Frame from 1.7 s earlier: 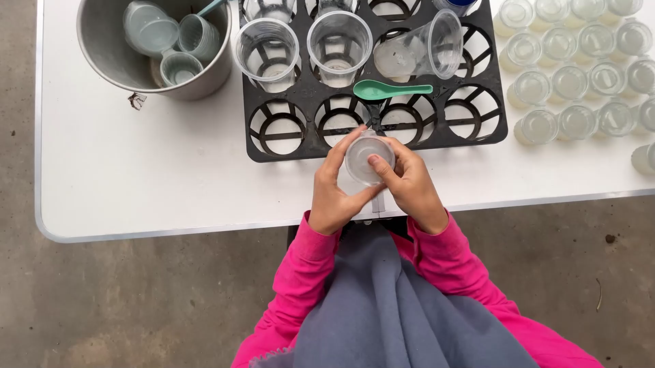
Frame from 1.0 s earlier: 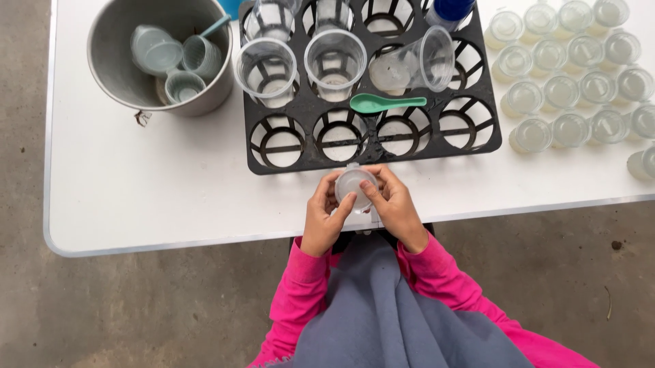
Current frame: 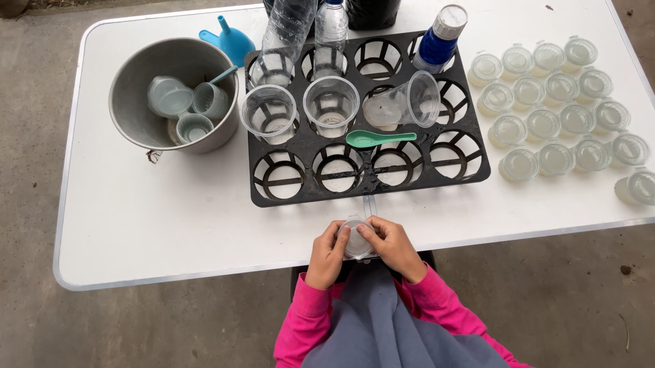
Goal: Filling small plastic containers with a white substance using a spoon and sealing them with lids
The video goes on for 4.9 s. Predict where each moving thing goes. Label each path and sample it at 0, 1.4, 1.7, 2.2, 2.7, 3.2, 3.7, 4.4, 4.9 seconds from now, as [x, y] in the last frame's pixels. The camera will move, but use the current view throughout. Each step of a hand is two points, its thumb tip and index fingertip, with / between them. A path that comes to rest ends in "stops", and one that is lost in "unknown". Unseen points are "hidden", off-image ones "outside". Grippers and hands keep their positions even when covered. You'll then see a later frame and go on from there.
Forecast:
left hand: [346, 227]/[354, 227] [348, 231]/[353, 243] [351, 232]/[355, 243] [339, 226]/[346, 242] [368, 234]/[365, 223] [358, 239]/[354, 220] [355, 242]/[356, 234] [354, 243]/[357, 229] [350, 241]/[354, 226]
right hand: [359, 227]/[360, 238] [356, 229]/[366, 250] [351, 221]/[364, 245] [360, 228]/[353, 241] [374, 222]/[369, 237] [364, 240]/[357, 222] [357, 253]/[351, 227] [356, 255]/[350, 236] [362, 245]/[353, 238]

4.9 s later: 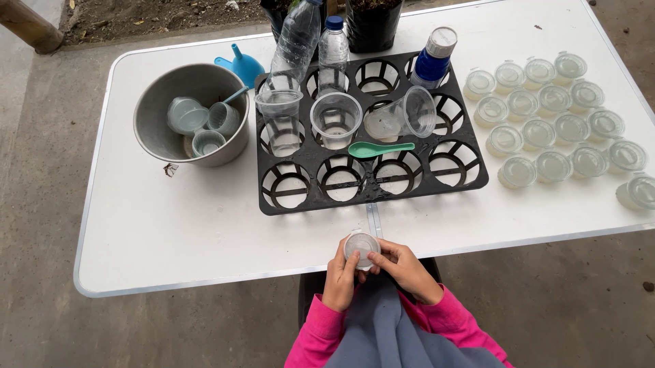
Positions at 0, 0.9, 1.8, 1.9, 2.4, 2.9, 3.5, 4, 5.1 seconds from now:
small clear lidded container: [361, 251] [371, 274] [362, 276] [361, 275] [364, 258] [392, 239] [583, 209] [598, 200] [598, 200]
left hand: [357, 251]/[360, 237] [360, 253]/[366, 259] [353, 250]/[353, 260] [352, 249]/[352, 258] [363, 254]/[361, 244] [372, 241]/[367, 221] [370, 236]/[376, 225] stops
right hand: [368, 255]/[359, 248] [364, 254]/[377, 270] [362, 269]/[358, 270] [362, 271]/[358, 271] [369, 259]/[369, 264] [395, 244]/[392, 233] [591, 214]/[581, 219] [605, 208]/[626, 208] [533, 210]/[545, 195]

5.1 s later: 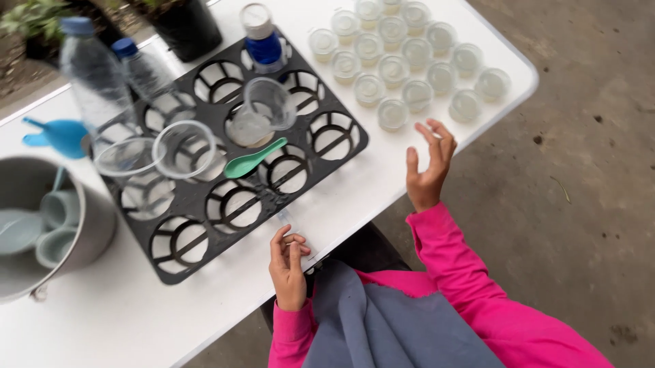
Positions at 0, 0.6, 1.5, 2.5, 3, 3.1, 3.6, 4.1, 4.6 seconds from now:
stack of small plastic containers: [56, 247] [56, 247] [56, 247] [54, 239] outside [8, 248] [197, 243] [216, 237] [219, 246]
left hand: [293, 243]/[290, 228] [241, 268]/[233, 254] [35, 228]/[28, 231] [45, 240]/[44, 242] outside [5, 226]/outside [195, 231]/[179, 230] [259, 235]/[192, 214] [261, 245]/[199, 215]
right hand: [412, 147]/[416, 127] [236, 256]/[222, 250] [278, 283]/[268, 284] [287, 269]/[277, 269] [273, 259]/[260, 254] [251, 242]/[238, 239] [220, 213]/[210, 203] [220, 200]/[216, 179] [204, 204]/[211, 198]

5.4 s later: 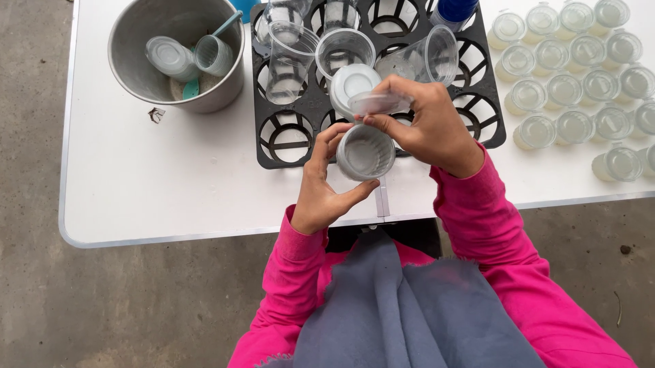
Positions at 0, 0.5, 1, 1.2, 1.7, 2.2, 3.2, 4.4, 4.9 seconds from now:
stack of small plastic containers: [365, 152] [369, 161] [371, 163] [375, 164] [370, 161] [283, 120] [188, 65] [195, 83] [198, 87]
small clear lidded container: hidden hidden hidden hidden [377, 152] [389, 147] [385, 180] [387, 181] [393, 171]
left hand: [378, 182]/[349, 125] [383, 190]/[356, 133] [383, 192]/[356, 136] [388, 193]/[363, 135] [381, 188]/[357, 129] [309, 142]/[259, 96] [206, 70]/[169, 51] [197, 93]/[187, 86] [294, 117]/[269, 79]
right hand: [366, 118]/[372, 109] [369, 138]/[367, 120] [366, 142]/[363, 122] [373, 145]/[371, 130] [368, 130]/[361, 113] [380, 123]/[373, 105] [381, 163]/[378, 155] [382, 164]/[379, 155] [393, 145]/[387, 138]

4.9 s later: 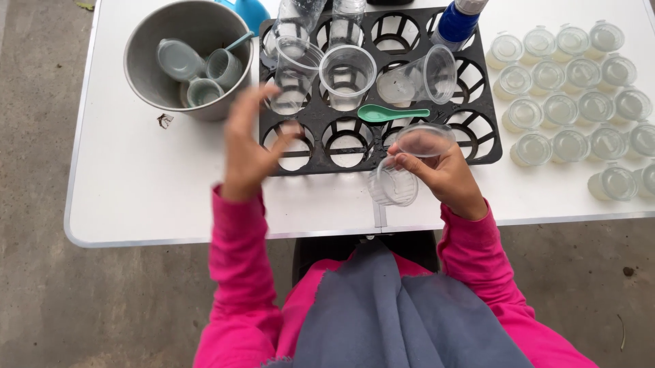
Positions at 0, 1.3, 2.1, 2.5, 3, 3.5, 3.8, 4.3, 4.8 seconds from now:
small clear lidded container: [394, 182] [347, 172] [346, 177] [345, 178] [344, 180] [351, 176] stops
green plastic spoon: [390, 114] [389, 116] [385, 116] [385, 116] [386, 121] [482, 94] [464, 74] [432, 85] [423, 87]
left hand: [299, 127]/[277, 90] [366, 189]/[338, 154] [362, 192]/[336, 157] [362, 194]/[335, 159] [362, 196]/[335, 160] [369, 192]/[344, 159] stops
right hand: [394, 157]/[389, 150] [426, 120]/[427, 114] [415, 121]/[421, 125] [405, 115]/[402, 117] [411, 110]/[400, 114] [516, 81]/[521, 90] [485, 68]/[485, 68] [455, 71]/[462, 77] [457, 75]/[455, 89]

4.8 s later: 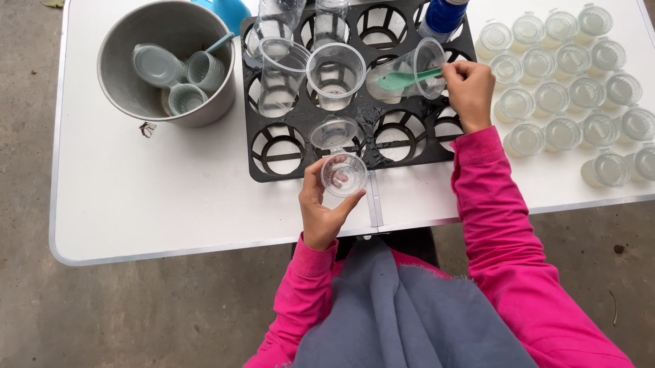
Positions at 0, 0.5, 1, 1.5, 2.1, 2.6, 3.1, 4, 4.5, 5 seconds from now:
small clear lidded container: [343, 175] [346, 160] [369, 152] [360, 156] [346, 165] [350, 166] [360, 154] [353, 158] [349, 165] [353, 164]
green plastic spoon: [409, 79] [457, 68] [432, 118] [429, 124] [412, 79] [422, 74] [462, 85] [476, 87] [411, 79] [434, 74]
left hand: [364, 191]/[334, 160] [367, 175]/[338, 144] [388, 171]/[361, 133] [380, 173]/[353, 138] [366, 181]/[337, 148] [371, 183]/[343, 149] [380, 173]/[353, 137] [373, 177]/[344, 139] [368, 182]/[339, 148] [372, 182]/[344, 147]
right hand: [443, 64]/[442, 79] [499, 53]/[492, 67] [482, 88]/[474, 107] [484, 127]/[480, 114] [427, 65]/[434, 66] [462, 60]/[461, 80] [513, 61]/[501, 74] [554, 72]/[538, 81] [429, 62]/[435, 76] [473, 60]/[470, 75]

